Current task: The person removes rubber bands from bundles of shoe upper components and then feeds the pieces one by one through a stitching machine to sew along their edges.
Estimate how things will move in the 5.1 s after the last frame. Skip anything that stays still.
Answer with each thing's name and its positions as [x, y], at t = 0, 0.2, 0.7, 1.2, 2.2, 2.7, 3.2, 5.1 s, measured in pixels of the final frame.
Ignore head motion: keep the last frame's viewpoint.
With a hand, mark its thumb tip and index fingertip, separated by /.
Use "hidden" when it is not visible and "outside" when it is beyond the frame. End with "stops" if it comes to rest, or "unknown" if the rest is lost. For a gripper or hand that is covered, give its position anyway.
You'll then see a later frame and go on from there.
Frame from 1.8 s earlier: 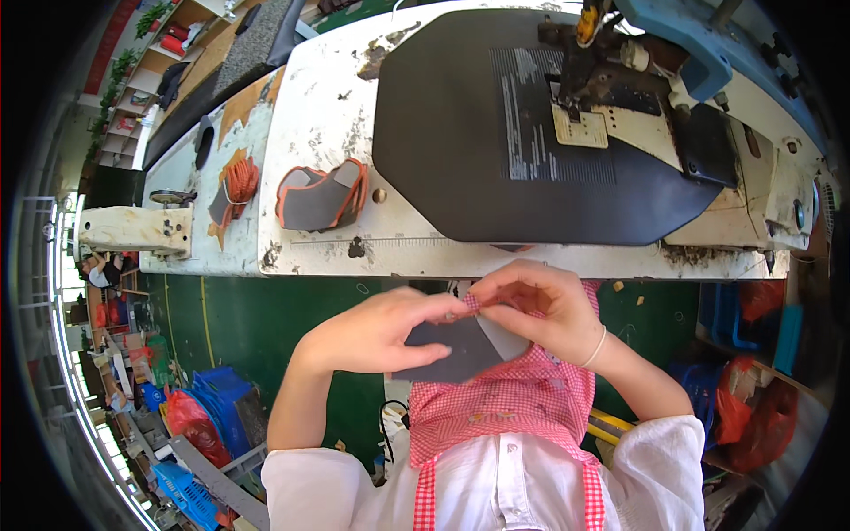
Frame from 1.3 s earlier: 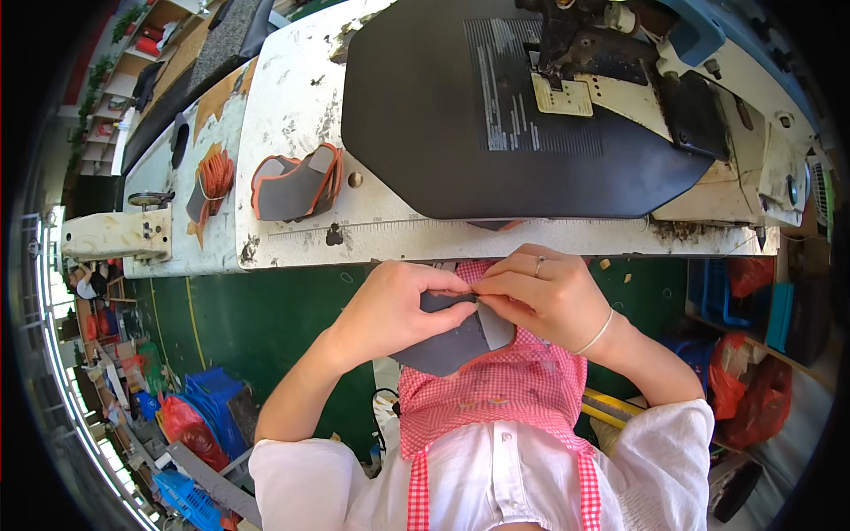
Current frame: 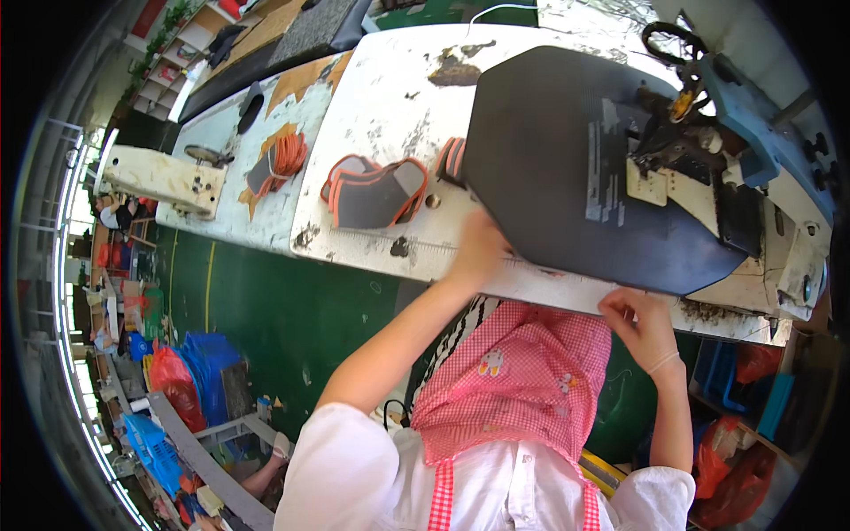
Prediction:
gray shoe upper piece with orange trim: hidden [406, 113] [637, 110] [659, 90] [669, 89] [652, 93] [657, 112] [669, 136]
left hand: [513, 225]/[507, 217] [380, 195]/[374, 168] [562, 205]/[607, 188] [563, 173]/[608, 168] [565, 169]/[606, 153] [576, 196]/[612, 166] [564, 167]/[614, 162] [565, 146]/[586, 98]
right hand: [606, 315]/[609, 308] [624, 346]/[629, 334] [643, 207]/[648, 196] [642, 200]/[645, 191] [665, 226]/[670, 215] [668, 232]/[673, 221] [670, 231]/[674, 221] [674, 227]/[677, 219]

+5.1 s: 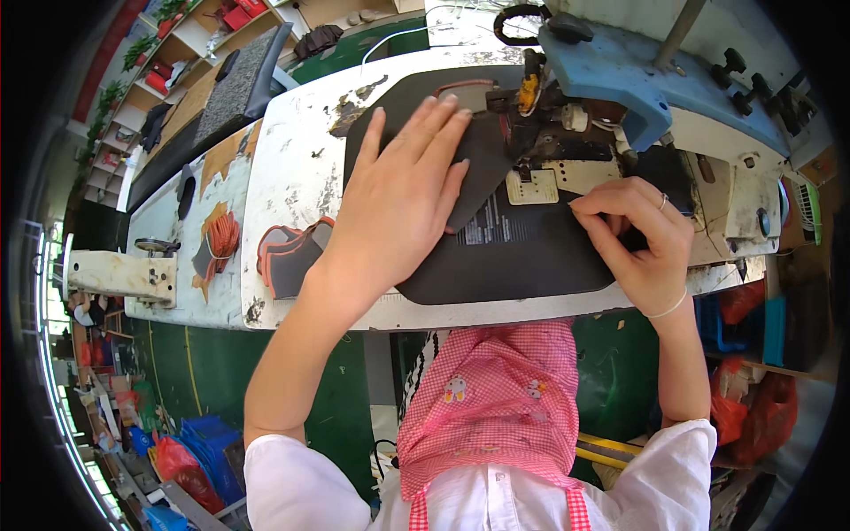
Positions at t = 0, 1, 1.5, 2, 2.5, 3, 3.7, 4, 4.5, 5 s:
gray shoe upper piece with orange trim: [471, 153] [446, 390] [278, 263] [283, 258] stops
gray shoe upper piece with orange trim: hidden hidden hidden [414, 375] [447, 172] [484, 129] [480, 122] [452, 128] [427, 154] [437, 165]
left hand: [449, 170]/[458, 114] [457, 360]/[461, 342] [346, 222]/[332, 204] [438, 424]/[469, 430] [455, 243]/[493, 213] [462, 183]/[494, 168] [456, 174]/[493, 163] [452, 187]/[490, 164] [469, 222]/[500, 175] [451, 200]/[497, 182]
right hand: [586, 215]/[585, 207] [472, 369]/[464, 312] [545, 262]/[546, 251] [518, 408]/[520, 376] [532, 223]/[531, 209] [532, 206]/[537, 198] [569, 224]/[573, 217] stops

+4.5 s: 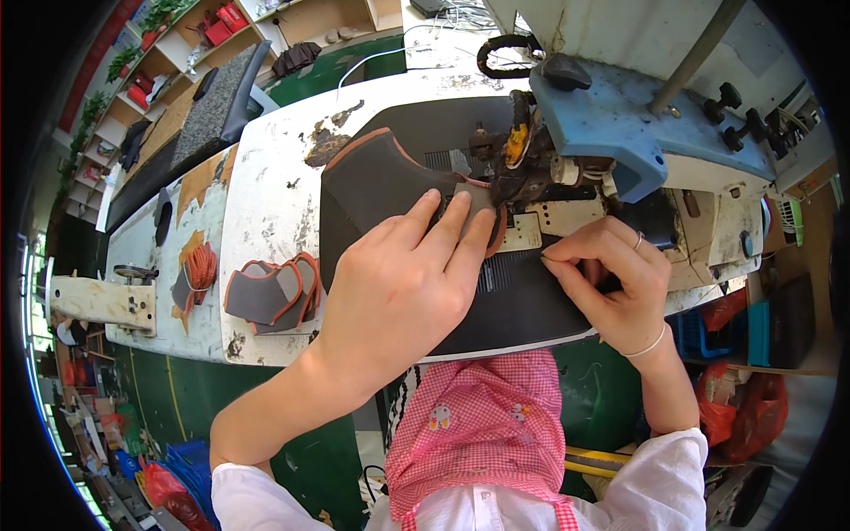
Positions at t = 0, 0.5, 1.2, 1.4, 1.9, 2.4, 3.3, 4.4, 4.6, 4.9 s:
gray shoe upper piece with orange trim: [405, 190] [415, 201] [414, 206] [426, 224] [465, 248] [460, 219] [408, 336] [266, 306] stops
gray shoe upper piece with orange trim: hidden hidden hidden hidden hidden hidden hidden hidden [452, 330] [294, 356]
left hand: [449, 262]/[481, 212] [430, 237]/[478, 220] [441, 232]/[478, 192] [453, 253]/[476, 201] [464, 305]/[479, 232] [457, 262]/[467, 194] [344, 376]/[408, 334] [429, 337]/[416, 286] [466, 357]/[476, 327] [348, 378]/[326, 379]
right hand: [554, 261]/[558, 255] [556, 261]/[560, 255] [560, 262]/[564, 257] [560, 264]/[563, 257] [560, 265]/[562, 257] [561, 266]/[563, 258] [445, 377]/[414, 365] [513, 309]/[517, 299] [512, 303]/[515, 292] [536, 385]/[534, 370]

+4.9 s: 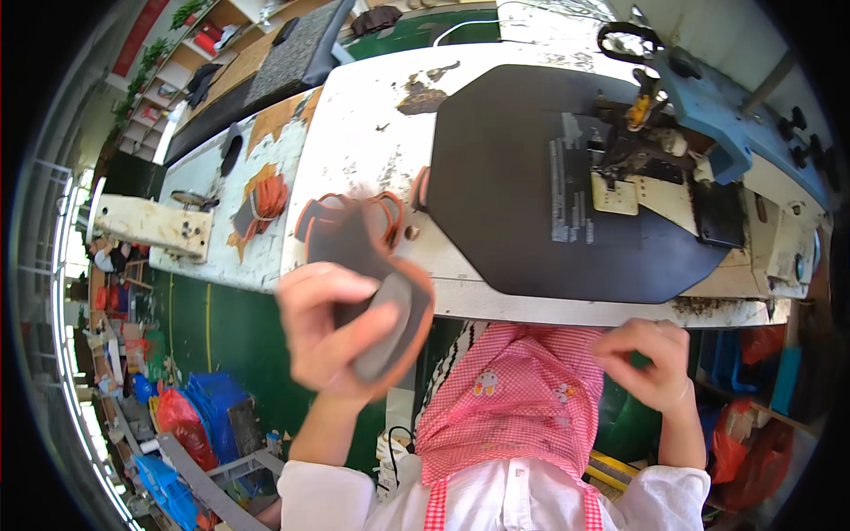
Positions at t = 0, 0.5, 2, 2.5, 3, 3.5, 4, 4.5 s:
gray shoe upper piece with orange trim: [372, 285] [536, 178] [542, 126] [513, 140] [519, 152] [520, 156] [513, 171] [559, 212]
left hand: [420, 318]/[406, 310] [523, 244]/[575, 220] [522, 178]/[568, 158] [530, 204]/[569, 161] [504, 177]/[569, 175] [527, 191]/[577, 170] [534, 207]/[575, 163] [551, 261]/[565, 188]
right hand: [595, 360]/[598, 343] [610, 228]/[608, 212] [637, 227]/[644, 220] [639, 229]/[643, 221] stops

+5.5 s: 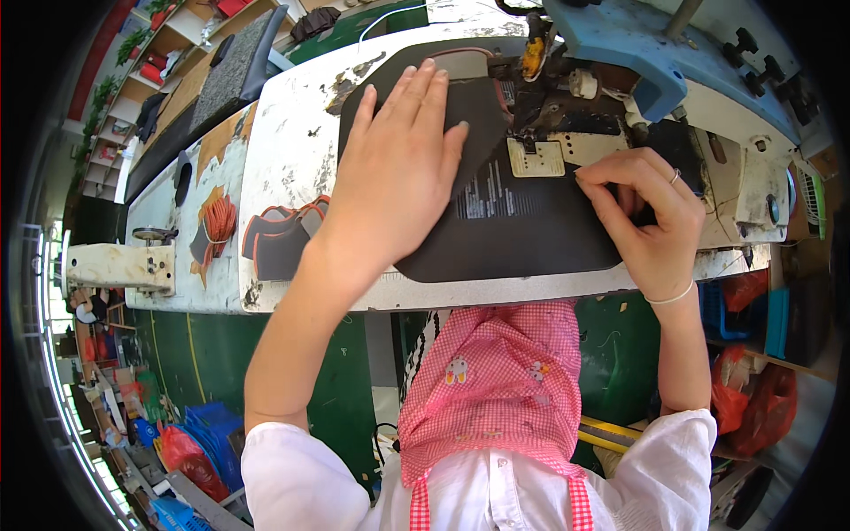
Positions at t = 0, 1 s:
gray shoe upper piece with orange trim: [458, 122] [412, 259]
left hand: [448, 131]/[442, 74] [396, 199]/[394, 187]
right hand: [592, 185]/[591, 176] [495, 285]/[468, 241]

